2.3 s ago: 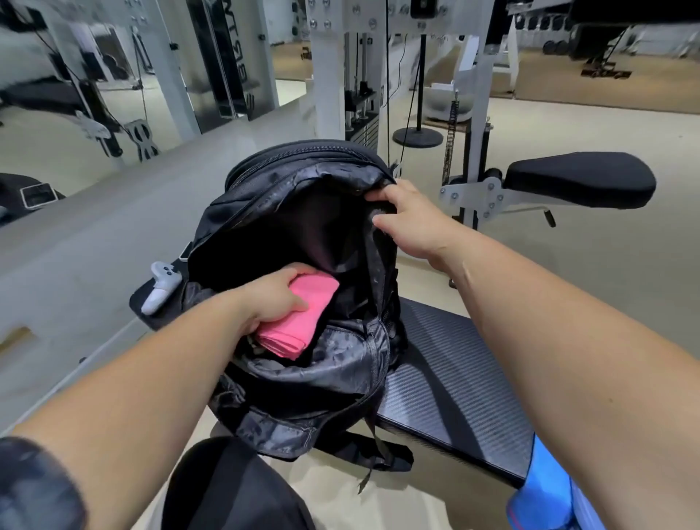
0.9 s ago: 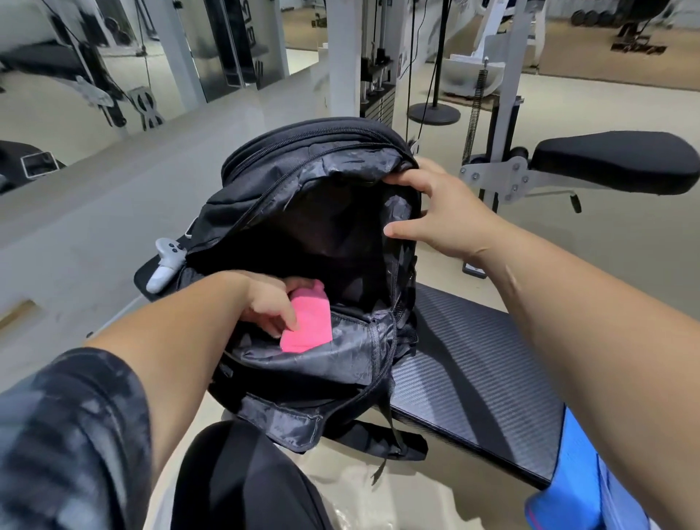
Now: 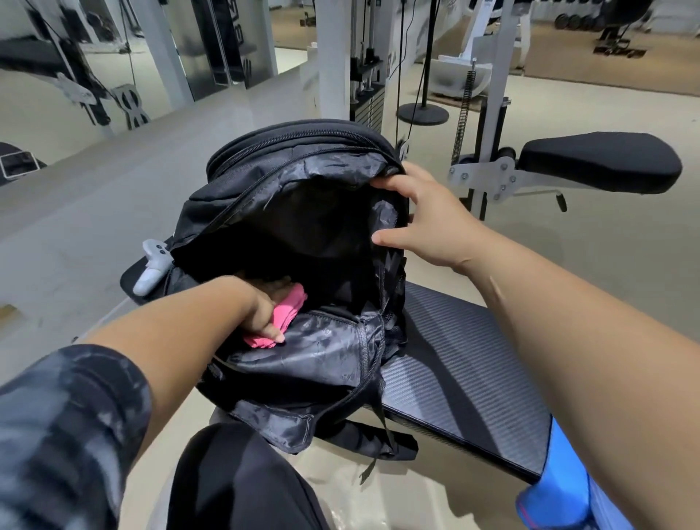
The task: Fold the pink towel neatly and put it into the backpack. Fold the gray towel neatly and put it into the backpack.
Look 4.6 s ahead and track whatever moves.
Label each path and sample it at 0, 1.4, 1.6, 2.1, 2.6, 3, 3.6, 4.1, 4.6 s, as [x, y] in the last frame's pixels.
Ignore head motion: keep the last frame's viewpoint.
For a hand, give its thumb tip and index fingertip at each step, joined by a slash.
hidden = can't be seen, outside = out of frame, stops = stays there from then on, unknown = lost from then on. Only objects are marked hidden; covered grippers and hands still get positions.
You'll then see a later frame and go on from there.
folded pink towel: [281, 315] [367, 338] stops
gray towel: hidden outside outside outside outside outside outside outside [632, 376]
black backpack: [293, 282] [455, 376] stops
left hand: [285, 337]/[268, 297] [673, 491]/[630, 453] [655, 472]/[626, 460] [672, 451]/[676, 461] outside outside outside outside [622, 251]/[605, 250]
right hand: [375, 236]/[372, 182] [671, 462]/[683, 430] [673, 474]/[687, 441] outside outside outside outside outside outside

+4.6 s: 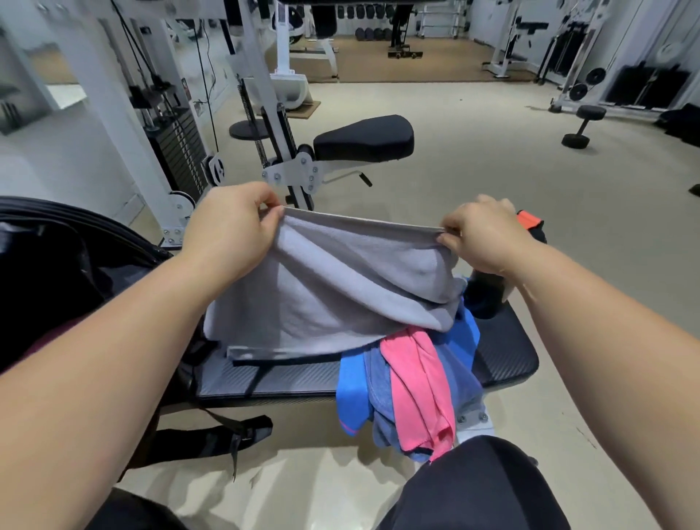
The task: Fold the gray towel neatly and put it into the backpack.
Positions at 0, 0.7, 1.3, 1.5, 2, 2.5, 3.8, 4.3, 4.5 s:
gray towel: [337, 286] [331, 322] [357, 354] [353, 342] [342, 346] [350, 341] [385, 335] [388, 335] [393, 338]
left hand: [279, 200]/[277, 203] [237, 278]/[228, 277] [265, 282]/[264, 291] [273, 255]/[273, 262] [289, 264]/[285, 268] [348, 334]/[336, 304] [258, 347]/[263, 353] [264, 376]/[257, 375] [277, 382]/[269, 381]
right hand: [439, 231]/[455, 242] [491, 240]/[492, 245] [445, 265]/[447, 270] [444, 243]/[443, 245] [374, 278]/[385, 259] [376, 324]/[392, 289] [326, 359]/[333, 324] [288, 373]/[273, 348] [303, 367]/[303, 347]

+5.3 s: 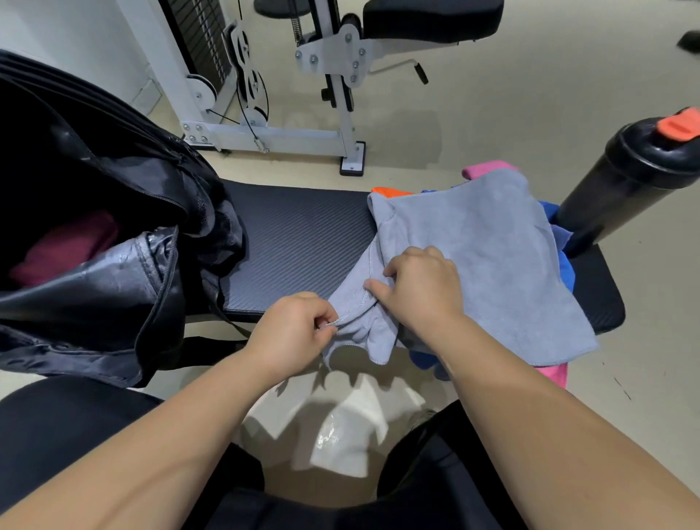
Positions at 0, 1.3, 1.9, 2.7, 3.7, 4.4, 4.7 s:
gray towel: [470, 268] [431, 257] [440, 270] [448, 274] [460, 262] [383, 261] [373, 265]
left hand: [332, 327]/[333, 327] [252, 291]/[275, 258] [453, 291]/[474, 263] [413, 286]/[412, 281] [358, 317]/[368, 305] [252, 293]/[262, 286] [309, 292]/[307, 288]
right hand: [366, 280]/[388, 275] [289, 171]/[277, 172] [443, 184]/[432, 179] [470, 209]/[468, 187] [363, 221]/[360, 220] [271, 229]/[270, 204] [325, 219]/[324, 202]

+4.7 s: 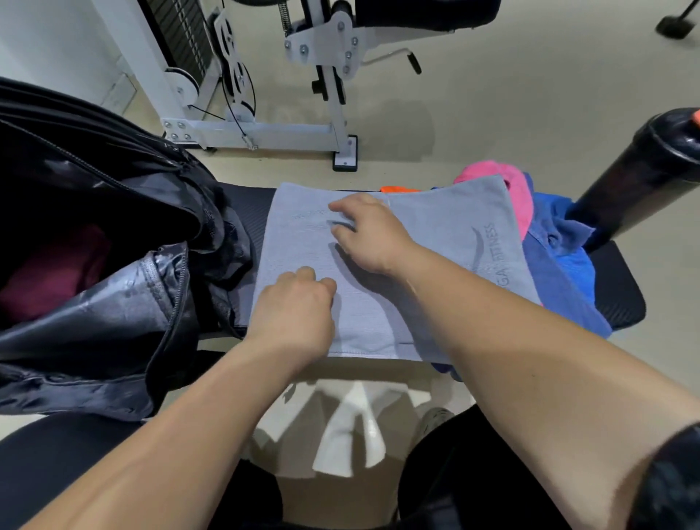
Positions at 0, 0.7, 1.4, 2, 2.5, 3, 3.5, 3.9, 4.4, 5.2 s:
gray towel: [392, 271] [388, 272] [387, 273] [388, 271] [420, 274] [435, 269] [431, 274] [387, 270] [377, 285] [373, 284]
left hand: [326, 303]/[325, 299] [395, 335]/[386, 332] [405, 330]/[385, 333] [379, 333]/[362, 333] [498, 324]/[485, 326] [513, 329]/[505, 331] [457, 294]/[452, 291] [379, 300]/[343, 254] [342, 252]/[326, 234] [300, 209]/[295, 206]
right hand: [337, 223]/[333, 205] [389, 252]/[391, 224] [377, 237]/[377, 230] [395, 238]/[380, 216] [478, 220]/[474, 200] [498, 208]/[503, 192] [457, 248]/[471, 202] [385, 288]/[396, 240] [405, 248]/[414, 215] [445, 198]/[432, 202]

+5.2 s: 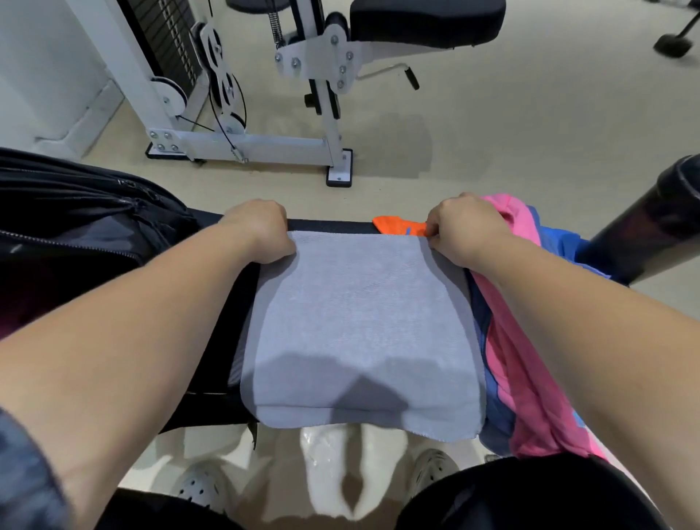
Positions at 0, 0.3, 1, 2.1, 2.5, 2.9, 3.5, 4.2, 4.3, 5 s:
gray towel: [363, 328] [363, 330] [360, 288] [362, 344] [354, 331] [356, 334] [362, 342] [318, 340] [320, 343] [371, 334]
left hand: [284, 243]/[278, 238] [275, 237]/[286, 232] [261, 195]/[284, 192] [274, 376]/[252, 385] [296, 345]/[280, 299] [295, 330]/[285, 293] [283, 342]/[270, 306] [255, 309]/[254, 247] [267, 307]/[269, 240] [388, 324]/[383, 289]
right hand: [444, 234]/[431, 237] [448, 235]/[436, 234] [483, 206]/[469, 201] [441, 392]/[468, 389] [363, 335]/[370, 289] [346, 359]/[372, 289] [337, 339]/[351, 282] [303, 296]/[314, 268] [322, 298]/[330, 270] [407, 347]/[389, 336]

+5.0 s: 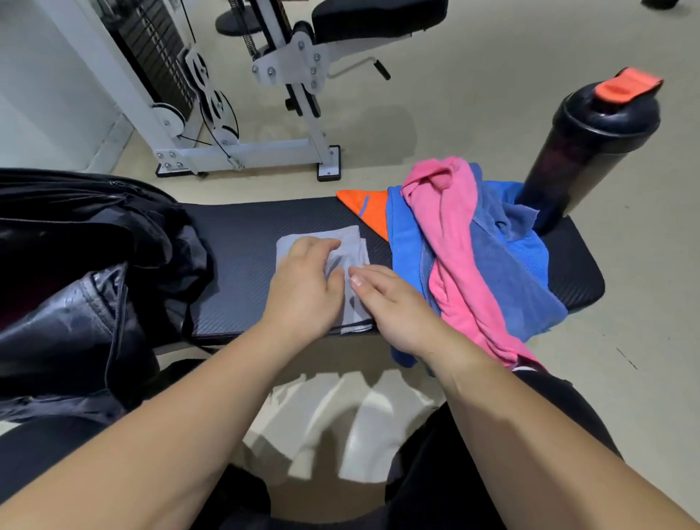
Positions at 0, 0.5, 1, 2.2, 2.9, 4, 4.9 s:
gray towel: [326, 276] [332, 283] [323, 288] [315, 265] [311, 267] [294, 299] outside
black backpack: [85, 290] [85, 290] [85, 290] [85, 290] [85, 290] [85, 290] [18, 301]
left hand: [337, 266]/[334, 241] [363, 300]/[347, 252] [310, 298]/[275, 291] [303, 255]/[287, 241] [306, 291]/[296, 244] [300, 314]/[302, 239] outside
right hand: [355, 283]/[344, 280] [363, 287]/[366, 274] [328, 317]/[339, 274] [339, 258]/[339, 235] [323, 341]/[325, 267] [306, 277]/[300, 241] outside

